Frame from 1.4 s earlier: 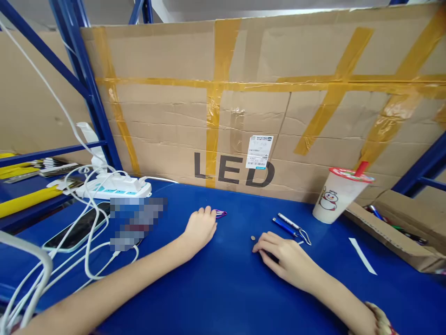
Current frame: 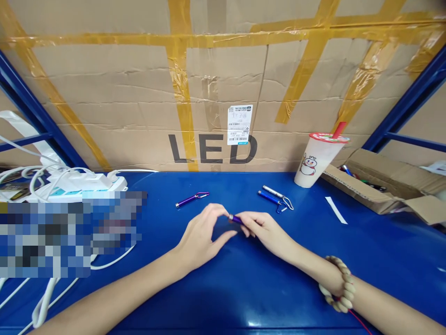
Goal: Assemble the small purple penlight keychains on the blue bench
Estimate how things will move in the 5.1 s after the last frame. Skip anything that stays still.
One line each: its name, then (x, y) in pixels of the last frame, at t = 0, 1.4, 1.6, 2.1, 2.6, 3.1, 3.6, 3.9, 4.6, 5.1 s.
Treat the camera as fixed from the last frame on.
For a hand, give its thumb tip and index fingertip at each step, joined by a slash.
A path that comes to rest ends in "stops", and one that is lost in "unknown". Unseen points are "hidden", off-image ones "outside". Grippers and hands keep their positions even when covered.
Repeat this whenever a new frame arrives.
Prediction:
purple penlight body: (238, 220) (238, 229) (240, 218) (231, 222) (222, 217) (222, 225) (219, 228) (219, 229) (220, 227) (220, 231)
purple carabiner clip: hidden hidden (253, 227) (253, 223) (242, 221) (236, 221) (235, 230) (235, 230) (236, 215) (233, 219)
left hand: (231, 229)/(228, 217) (236, 229)/(231, 235) (233, 225)/(227, 225) (226, 212)/(217, 219) (221, 205)/(213, 212) (231, 225)/(234, 228) (228, 224)/(229, 230) (228, 225)/(228, 232) (229, 225)/(230, 227) (234, 229)/(234, 220)
right hand: (239, 216)/(241, 235) (232, 239)/(226, 225) (237, 228)/(228, 217) (239, 227)/(232, 217) (238, 226)/(230, 214) (237, 224)/(226, 210) (233, 237)/(222, 222) (233, 237)/(227, 232) (242, 220)/(232, 215) (239, 220)/(230, 219)

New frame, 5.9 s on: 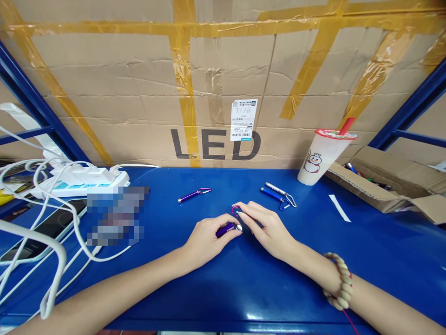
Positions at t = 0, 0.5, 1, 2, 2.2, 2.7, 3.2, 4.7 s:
purple penlight body: (226, 229) (220, 219) (219, 217) (228, 223) (228, 223) (222, 214) stops
purple carabiner clip: (236, 211) (247, 224) (242, 226) hidden hidden (240, 229) stops
small silver button battery: (244, 211) (244, 211) (244, 211) (236, 220) hidden hidden hidden hidden
left hand: (239, 230)/(241, 228) (230, 217)/(236, 211) (228, 214)/(233, 220) (235, 222)/(239, 227) (234, 223)/(239, 228) (227, 212)/(233, 216) (227, 211)/(231, 217) (228, 212)/(234, 212)
right hand: (242, 215)/(232, 210) (245, 224)/(237, 226) (246, 210)/(246, 216) (240, 223)/(236, 218) (240, 227)/(235, 226) (237, 235)/(233, 229) (236, 236)/(233, 233) (240, 221)/(236, 223)

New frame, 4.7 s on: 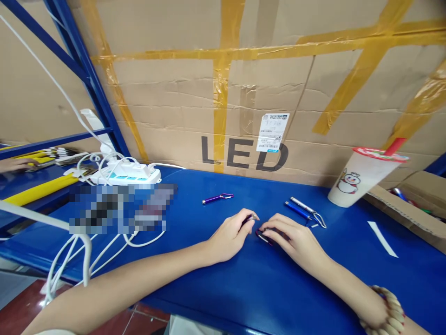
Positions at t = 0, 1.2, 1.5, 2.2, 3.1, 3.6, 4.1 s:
purple penlight body: (247, 221) (232, 206) (240, 210) (245, 190) (262, 198) stops
left hand: (253, 219)/(258, 221) (236, 207)/(240, 203) (243, 213)/(245, 210) (246, 190)/(247, 191) (260, 199)/(263, 197) stops
right hand: (265, 230)/(259, 232) (235, 200)/(233, 199) (246, 205)/(246, 208) (254, 194)/(257, 198) (257, 192)/(266, 193) stops

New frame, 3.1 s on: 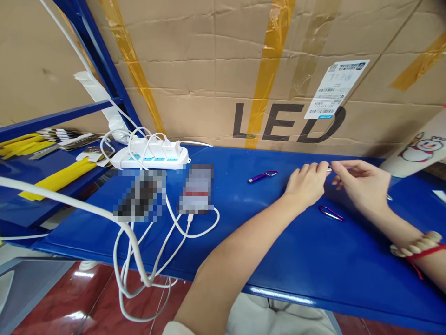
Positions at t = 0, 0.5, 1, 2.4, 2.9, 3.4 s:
left hand: (326, 173)/(324, 170) (325, 172)/(325, 170) (324, 172)/(327, 167) (323, 172)/(326, 171) (318, 174)/(332, 166) (329, 168)/(327, 164)
right hand: (328, 165)/(331, 166) (330, 165)/(331, 168) (332, 164)/(330, 166) (331, 169)/(331, 173) (331, 170)/(330, 172) (349, 158)/(340, 166)

